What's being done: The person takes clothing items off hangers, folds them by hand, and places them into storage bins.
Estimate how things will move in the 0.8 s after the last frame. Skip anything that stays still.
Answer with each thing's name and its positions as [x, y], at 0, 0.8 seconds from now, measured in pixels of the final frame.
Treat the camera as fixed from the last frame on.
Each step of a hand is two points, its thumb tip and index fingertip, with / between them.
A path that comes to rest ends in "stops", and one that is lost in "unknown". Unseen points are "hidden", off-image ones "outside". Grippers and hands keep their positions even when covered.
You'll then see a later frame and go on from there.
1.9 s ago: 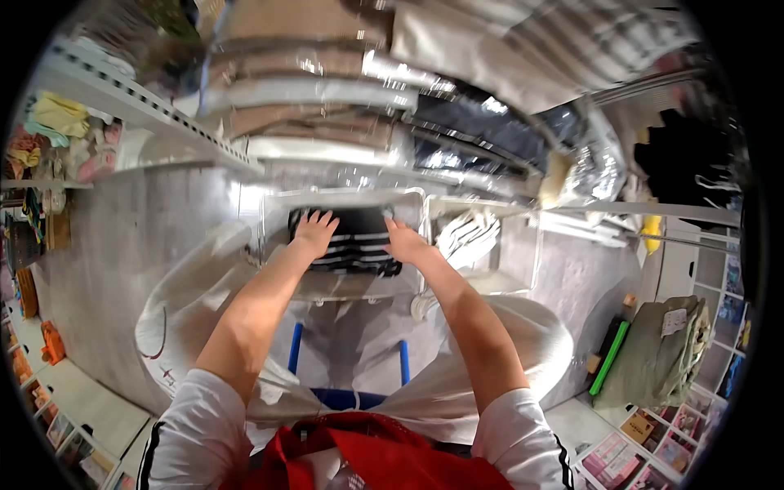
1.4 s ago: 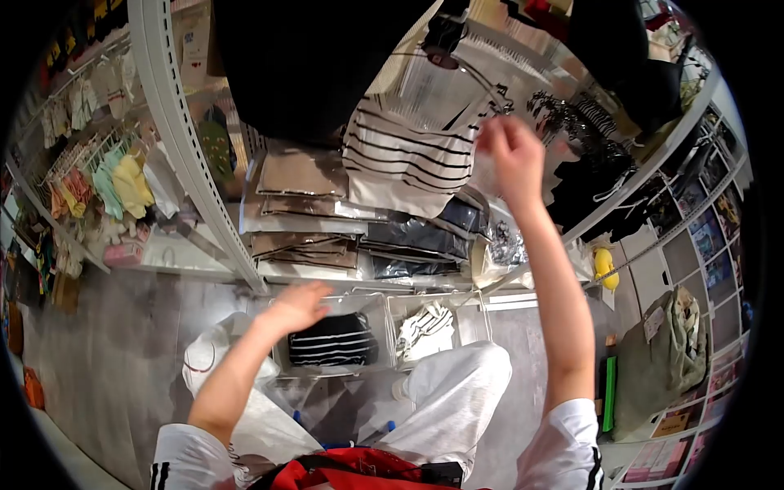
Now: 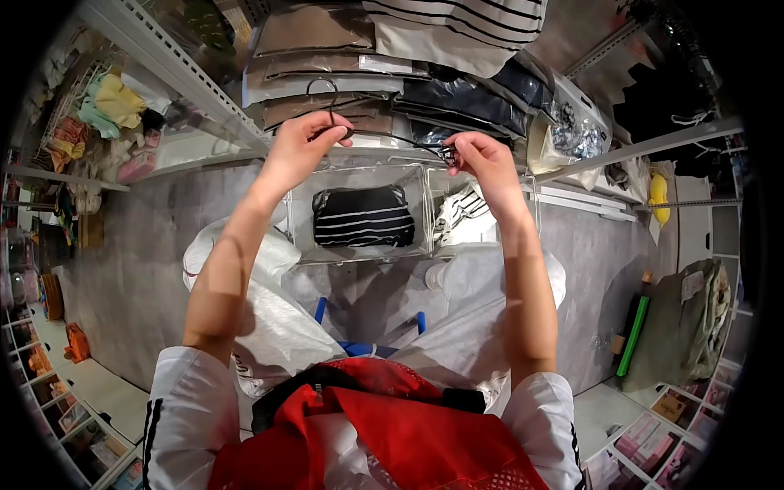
black wire clip hanger: [336, 129] [351, 127]
right hand: [460, 140]/[446, 144] [482, 121]/[492, 106]

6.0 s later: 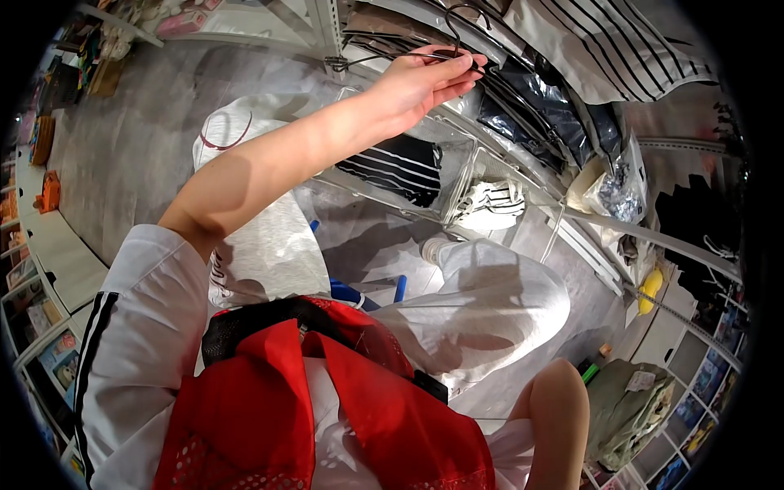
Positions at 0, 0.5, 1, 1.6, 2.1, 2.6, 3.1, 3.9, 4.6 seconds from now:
black wire clip hanger: hidden hidden [453, 52] [450, 47] [451, 52] hidden hidden [455, 36] [466, 52]

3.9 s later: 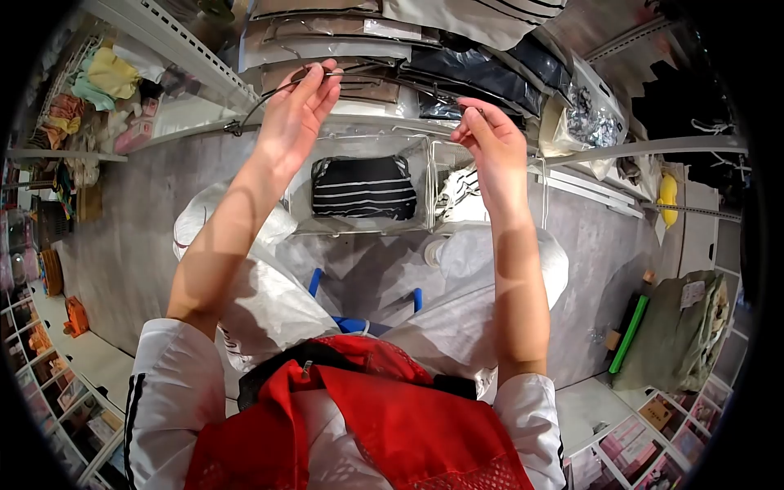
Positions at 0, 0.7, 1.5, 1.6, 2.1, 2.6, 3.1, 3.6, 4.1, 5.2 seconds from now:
black wire clip hanger: [312, 75] [331, 82] [330, 82] [330, 81] [326, 83] [325, 84] [382, 152] [370, 133] hidden hidden
white crop top with black stripes: [484, 17] [484, 17] [484, 17] [484, 17] [484, 17] [484, 17] [484, 17] [484, 17] [484, 17] outside
left hand: [314, 69]/[325, 66] [335, 77]/[344, 76] [335, 78]/[344, 77] [336, 77]/[343, 76] [332, 77]/[342, 76] [330, 77]/[340, 78] [401, 164]/[391, 167] [379, 140]/[375, 138] [335, 99]/[332, 48] [319, 121]/[323, 98]
right hand: [471, 109]/[459, 103] [485, 104]/[476, 84] [475, 109]/[467, 94] [471, 114]/[467, 95] [456, 128]/[454, 111] [443, 126]/[440, 108] [420, 146]/[409, 109] [452, 152]/[458, 151] [606, 121]/[600, 125] unknown

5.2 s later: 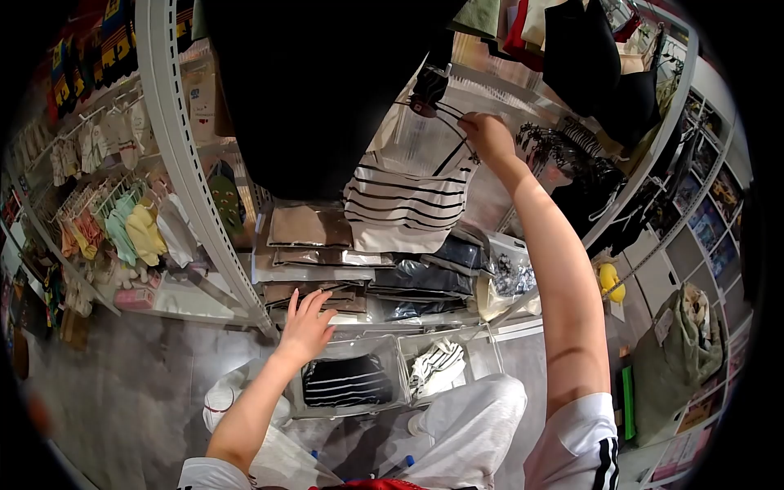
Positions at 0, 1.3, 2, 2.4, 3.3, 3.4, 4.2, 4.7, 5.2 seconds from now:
black clip hanger with oval label: [423, 108] hidden [359, 283] [352, 267] [350, 281] [358, 286] [290, 303] [312, 294] [321, 296]
white crop top with black stripes: [404, 206] [434, 324] [365, 331] [359, 325] [354, 325] [353, 329] [337, 336] [348, 335] [360, 336]
left hand: [332, 329]/[334, 314] [351, 326]/[354, 303] [315, 276]/[320, 280] [317, 274]/[320, 276] [320, 298]/[317, 311] [322, 309]/[321, 319] [340, 295]/[346, 290] [354, 305]/[358, 304] [353, 303]/[355, 303]
right hand: [463, 128]/[461, 120] [474, 293]/[476, 291] [424, 290]/[416, 291] [423, 276]/[419, 276] [433, 269]/[426, 275] [430, 267]/[421, 272] [378, 306]/[369, 305] [401, 311]/[394, 309] [401, 295]/[407, 316]

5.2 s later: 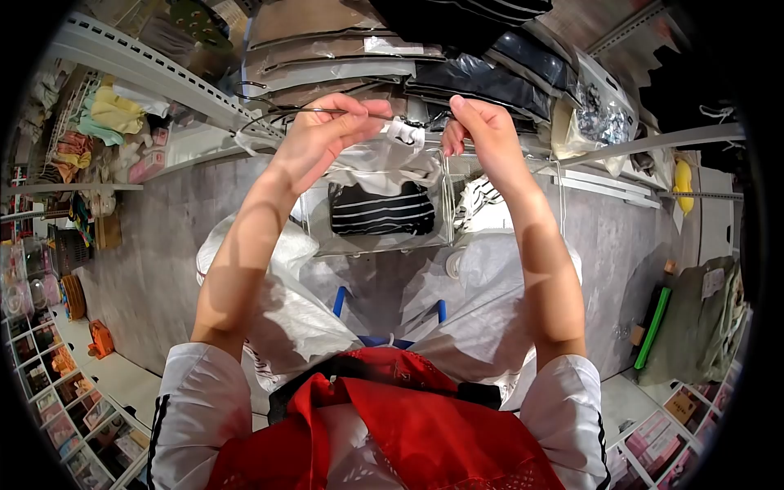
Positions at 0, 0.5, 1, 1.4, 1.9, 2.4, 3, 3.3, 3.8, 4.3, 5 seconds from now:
black clip hanger with oval label: [292, 110] [289, 116] [293, 113] [300, 111] [311, 108] [347, 105] [372, 126] [337, 110] [312, 90] [321, 93] [325, 96]
white crop top with black stripes: [380, 163] [369, 162] [371, 167] [381, 165] [383, 182] [386, 179] [395, 182] [363, 157] [359, 147] [360, 148] [361, 161]
left hand: [360, 114]/[363, 114] [372, 120]/[376, 121] [373, 117]/[376, 118] [370, 117]/[372, 114] [374, 123]/[377, 124] [390, 155]/[398, 149] [346, 142]/[350, 134] [318, 113]/[322, 110] [293, 92]/[291, 112] [302, 97]/[299, 116] [309, 96]/[302, 116]
right hand: [447, 103]/[455, 141] [440, 99]/[449, 120] [433, 115]/[425, 104] [433, 126]/[423, 116] [426, 144]/[417, 136] [440, 106]/[434, 94] [434, 146]/[446, 149] [451, 129]/[450, 133] [436, 114]/[436, 108] [471, 79]/[461, 76] [452, 103]/[451, 95]

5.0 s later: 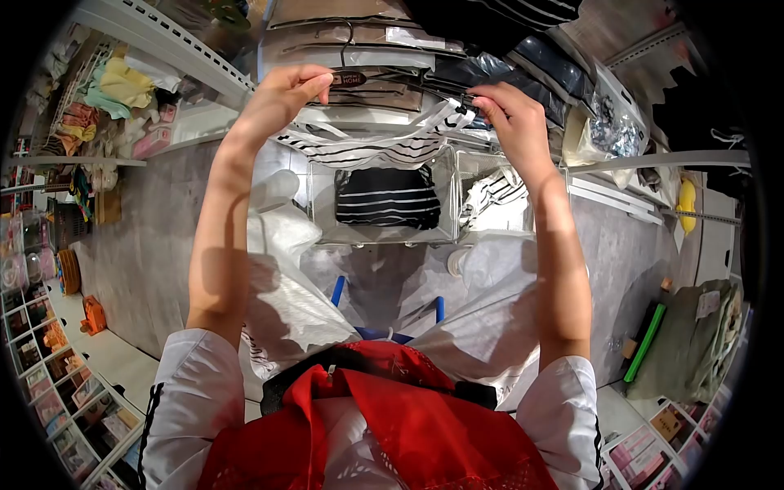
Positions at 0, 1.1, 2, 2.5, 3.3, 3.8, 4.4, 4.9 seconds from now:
black clip hanger with oval label: [348, 80] [343, 78] [341, 85] [351, 75] [378, 106] [360, 69] [450, 102] [474, 87]
white crop top with black stripes: [380, 149] [379, 150] [374, 153] [389, 141] [409, 183] [415, 126] [396, 139] [384, 97]
left hand: [331, 78]/[322, 99] [329, 81]/[315, 105] [326, 82]/[315, 104] [331, 81]/[339, 81] [373, 109]/[373, 104] [343, 82]/[352, 92] [376, 90]/[378, 73] [345, 54]/[330, 38]
right hand: [476, 100]/[475, 92] [483, 89]/[473, 88] [469, 105]/[466, 102] [479, 80]/[477, 72] [454, 115]/[443, 116] [533, 89]/[520, 93] [461, 117]/[460, 105] [482, 102]/[479, 93]

